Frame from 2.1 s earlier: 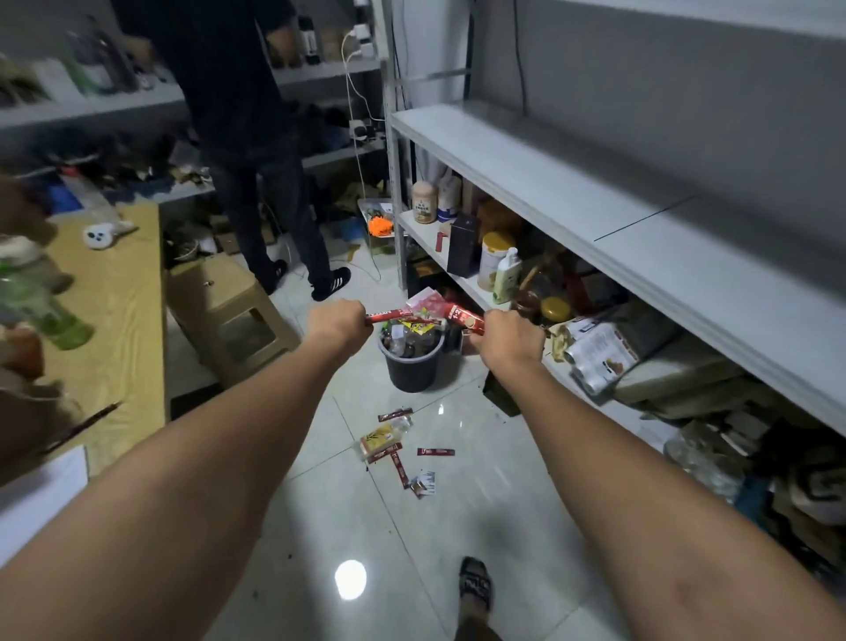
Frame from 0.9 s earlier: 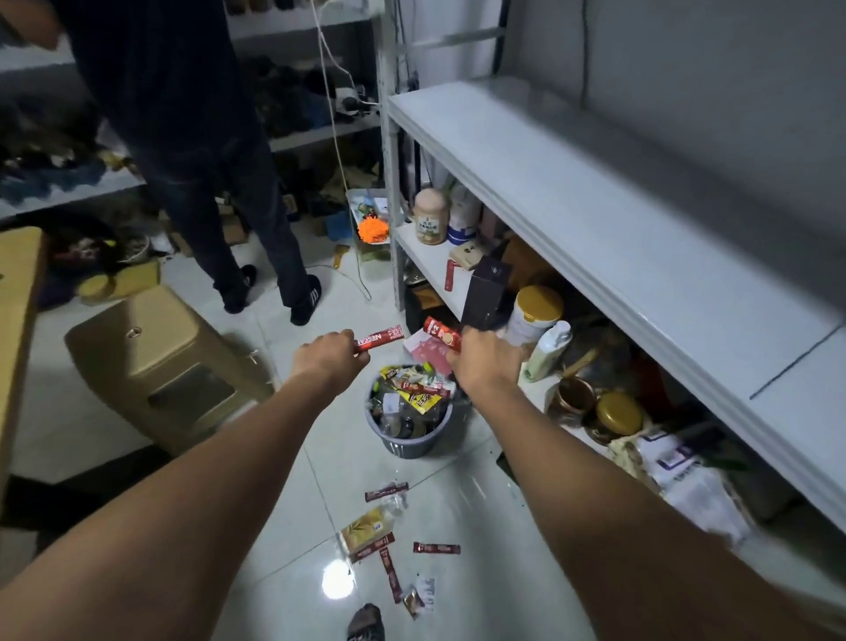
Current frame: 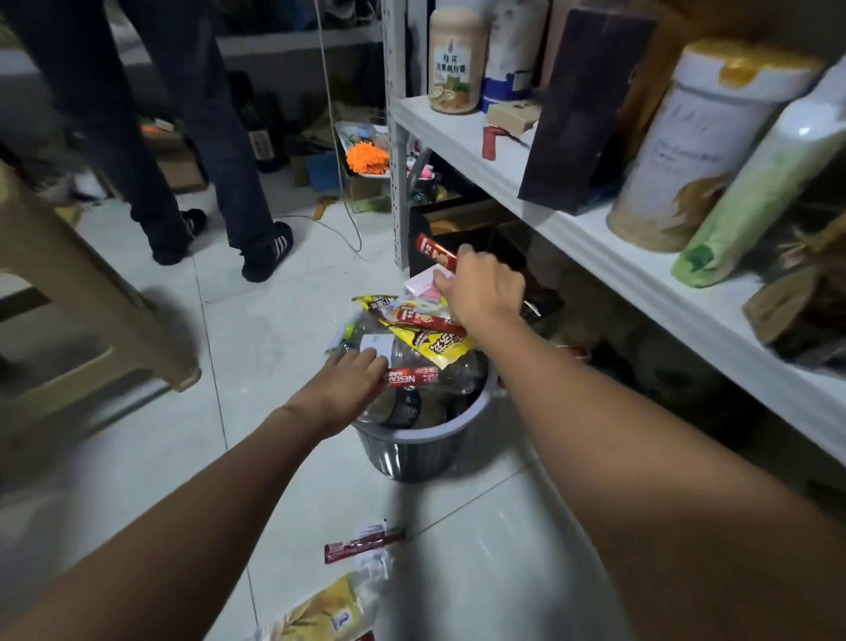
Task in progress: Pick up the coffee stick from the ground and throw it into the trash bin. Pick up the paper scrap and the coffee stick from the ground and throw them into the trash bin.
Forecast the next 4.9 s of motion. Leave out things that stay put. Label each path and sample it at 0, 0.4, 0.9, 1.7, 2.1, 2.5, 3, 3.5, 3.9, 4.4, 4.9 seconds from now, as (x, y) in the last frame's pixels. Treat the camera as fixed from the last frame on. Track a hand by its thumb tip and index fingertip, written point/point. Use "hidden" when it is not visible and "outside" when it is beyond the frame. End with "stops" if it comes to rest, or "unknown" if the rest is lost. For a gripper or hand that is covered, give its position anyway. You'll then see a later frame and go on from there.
red coffee stick: (400, 377) (425, 400) (432, 420) stops
red coffee stick: (440, 255) (441, 272) (431, 272) (395, 311) (397, 309) (416, 320) stops
left hand: (391, 374)/(383, 369) (393, 415)/(394, 385) (426, 393)/(413, 361) (327, 336)/(311, 297) (333, 332)/(318, 295) (324, 327)/(309, 289) (239, 350)/(210, 309) (219, 447)/(198, 403) (252, 506)/(230, 461) (246, 636)/(219, 584) outside
right hand: (441, 263)/(466, 261) (435, 274)/(466, 273) (443, 268)/(456, 273) (399, 322)/(416, 306) (383, 327)/(408, 285) (391, 294)/(401, 261) (295, 306)/(290, 273) (313, 383)/(313, 342) (356, 462)/(363, 419) (348, 603)/(353, 543) (419, 629)/(426, 576)

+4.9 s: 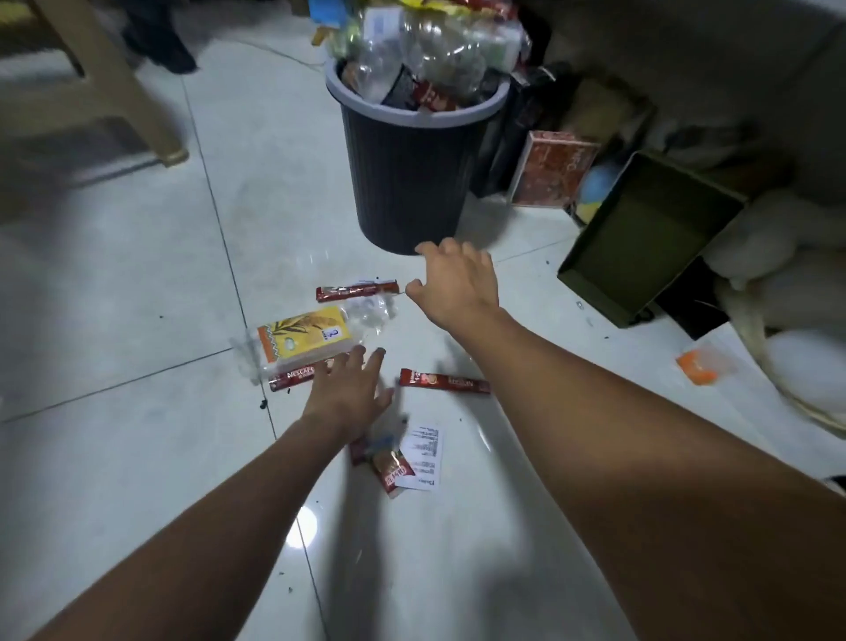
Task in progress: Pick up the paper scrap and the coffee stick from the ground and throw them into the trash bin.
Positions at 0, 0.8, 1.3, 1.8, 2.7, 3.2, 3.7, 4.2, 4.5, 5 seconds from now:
small red and gold sachet: (390, 468) (391, 465) (364, 407) (316, 342) (320, 340) (345, 168) hidden hidden hidden hidden
white printed paper scrap: (420, 456) (420, 456) (420, 456) hidden hidden (455, 146) outside outside outside outside
red coffee stick: (360, 447) (360, 447) (380, 395) (357, 404) stops
left hand: (392, 382)/(379, 342) (388, 480)/(375, 448) (351, 402)/(357, 376) (334, 347)/(305, 333) (352, 352)/(310, 333) (343, 151)/(332, 160) outside (451, 32)/(449, 29) (452, 48)/(450, 37) (472, 46)/(436, 31)
right hand: (412, 273)/(421, 240) (413, 345)/(418, 315) (402, 377)/(409, 352) (382, 438)/(405, 408) (426, 395)/(419, 370) (461, 142)/(468, 139) outside outside outside outside

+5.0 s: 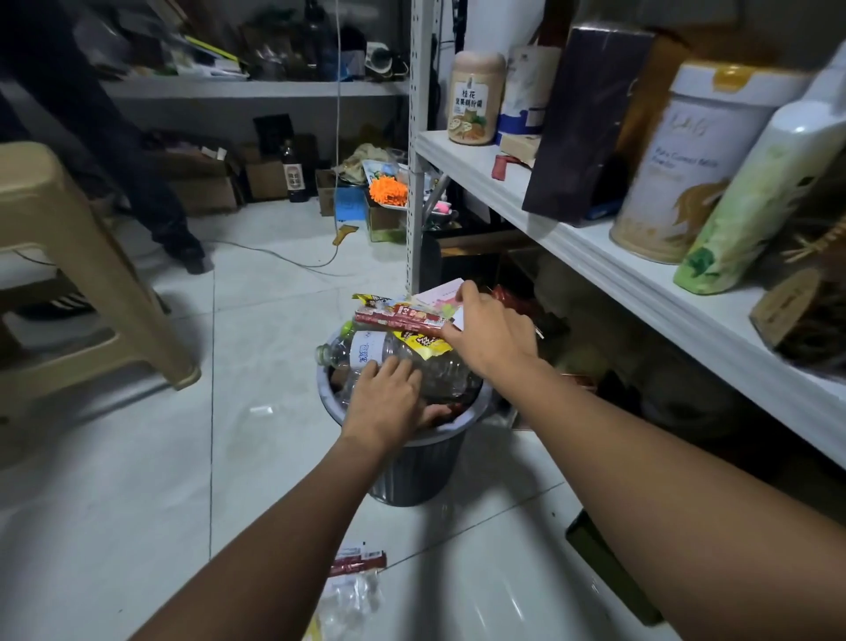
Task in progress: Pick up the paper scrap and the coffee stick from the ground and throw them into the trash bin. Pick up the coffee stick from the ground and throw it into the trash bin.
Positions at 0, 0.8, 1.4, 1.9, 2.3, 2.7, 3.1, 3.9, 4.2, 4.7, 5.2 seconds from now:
white printed paper scrap: (457, 316) (394, 316) (410, 320) stops
left hand: (448, 396)/(416, 366) (332, 386)/(317, 353) (297, 363)/(277, 314) (286, 406)/(259, 357) (313, 520)/(291, 467) outside/(299, 586) outside outside outside outside outside
right hand: (443, 318)/(462, 289) (367, 328)/(401, 294) (375, 313)/(404, 281) (402, 347)/(412, 305) (419, 471)/(420, 423) (422, 635)/(431, 564) outside/(418, 611) outside outside outside (437, 634)/(439, 606)

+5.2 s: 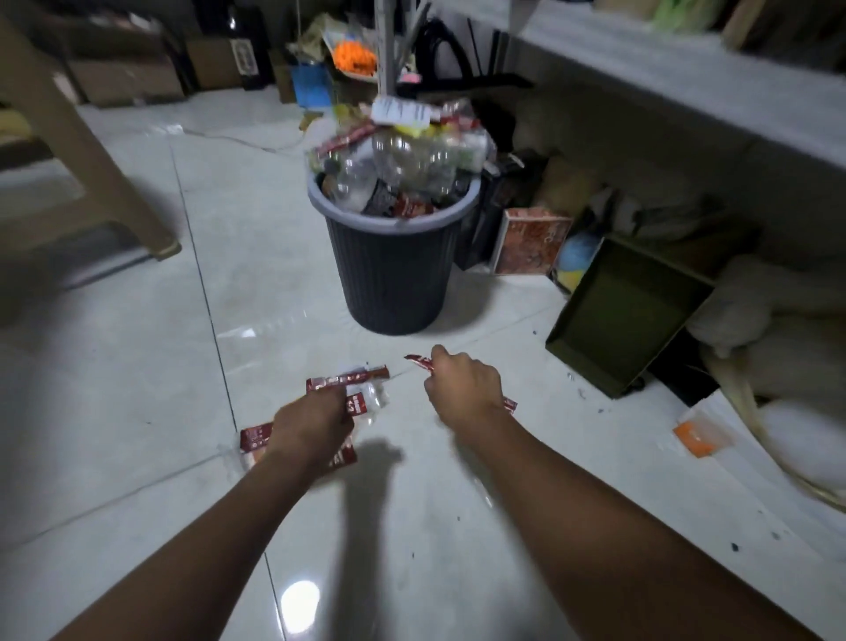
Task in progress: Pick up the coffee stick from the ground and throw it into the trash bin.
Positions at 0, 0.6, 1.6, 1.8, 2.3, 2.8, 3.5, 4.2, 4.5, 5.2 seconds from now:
red coffee stick: (304, 420) (298, 123) (431, 188) (418, 187) (405, 191) stops
red coffee stick: (456, 382) (507, 80) (489, 71) (472, 76) (455, 80) (391, 84) (383, 111) (411, 119) stops
left hand: (347, 409)/(347, 395) (378, 118)/(353, 112) (414, 200)/(431, 181) (396, 234)/(416, 205) (399, 226)/(413, 196) (361, 82)/(372, 67) (277, 105)/(272, 94) (211, 160)/(204, 140) (190, 215)/(175, 180) (240, 308)/(224, 266)
right hand: (443, 372)/(442, 358) (509, 90)/(512, 107) (484, 73)/(496, 83) (471, 77)/(478, 83) (460, 78)/(465, 83) (408, 87)/(404, 78) (379, 102)/(396, 101) (415, 71)/(424, 70) (383, 87)/(388, 74) (327, 238)/(313, 208)

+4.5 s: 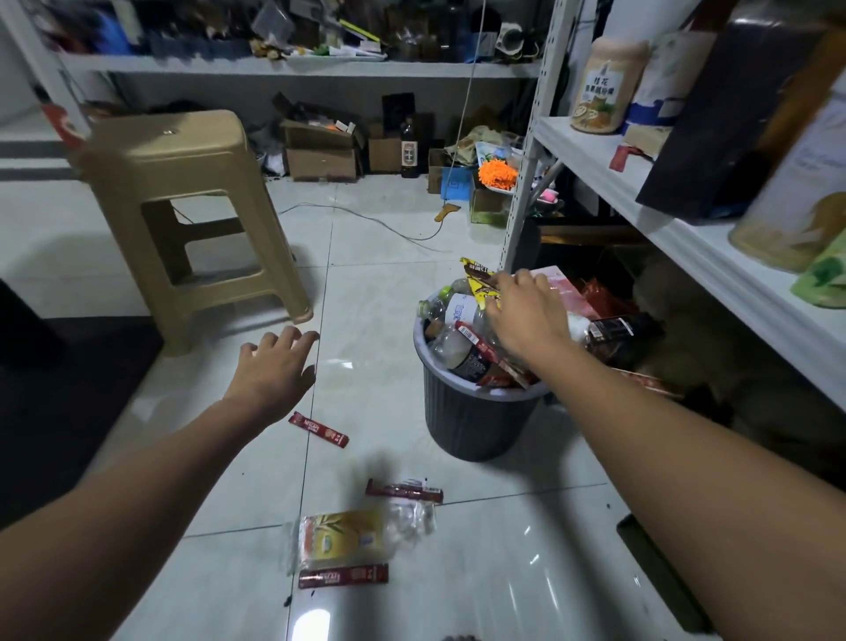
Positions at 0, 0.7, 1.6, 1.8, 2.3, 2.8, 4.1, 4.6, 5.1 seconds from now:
red coffee stick: (319, 430) (319, 430) (324, 438) (319, 444) (334, 413) (335, 405) (436, 248) (522, 273) (520, 281)
red coffee stick: (404, 492) (404, 492) (404, 492) (404, 492) (395, 491) (415, 469) (588, 245) (591, 236) (584, 240)
left hand: (314, 364)/(313, 330) (332, 416)/(332, 374) (309, 437)/(326, 422) (314, 439)/(325, 428) (339, 415)/(348, 403) (340, 405)/(347, 398) (471, 274)/(488, 252) (501, 282)/(511, 271) (507, 301)/(522, 283)
right hand: (491, 293)/(500, 274) (413, 391)/(410, 360) (392, 451)/(387, 419) (402, 467)/(398, 432) (404, 488)/(398, 468) (399, 472)/(402, 451) (582, 255)/(606, 262) (586, 242)/(612, 243) (576, 246)/(595, 251)

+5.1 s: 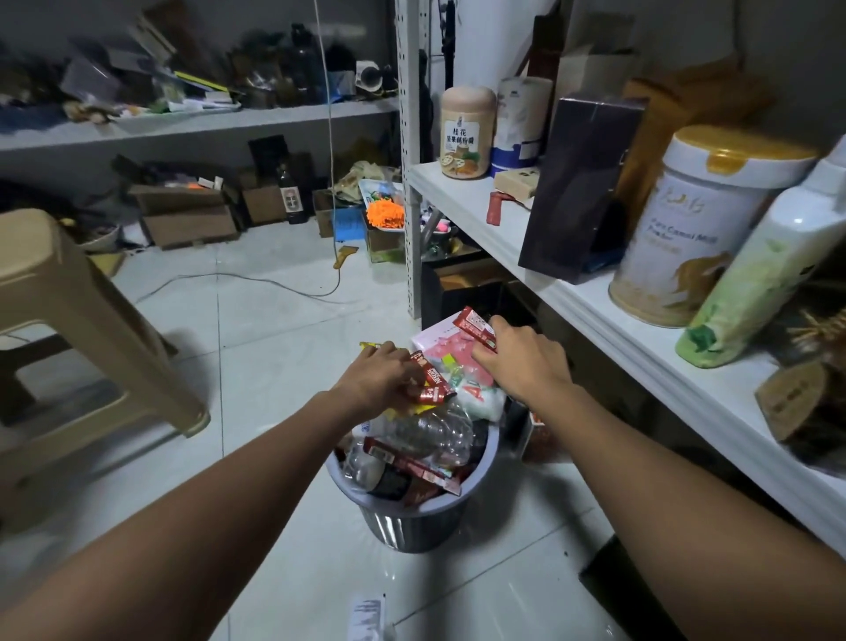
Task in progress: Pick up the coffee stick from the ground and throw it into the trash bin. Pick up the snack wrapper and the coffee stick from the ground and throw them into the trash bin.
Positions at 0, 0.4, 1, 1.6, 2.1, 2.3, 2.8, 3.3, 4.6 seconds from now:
red coffee stick: (477, 328) (445, 347) (488, 391) (486, 428) (487, 432) (492, 432) (492, 436) (492, 455) (492, 455)
left hand: (415, 402)/(427, 374) (424, 384)/(427, 361) (411, 356)/(407, 337) (391, 353)/(390, 336) (397, 365)/(395, 349) (397, 365)/(396, 349) (392, 366)/(391, 347) (367, 370)/(360, 323) outside/(232, 609)
right hand: (471, 337)/(492, 333) (442, 352)/(463, 337) (477, 380)/(485, 379) (491, 421)/(511, 401) (474, 428)/(514, 405) (470, 418)/(521, 388) (506, 402)/(550, 385) (489, 373)/(520, 335) (340, 629)/(348, 566)

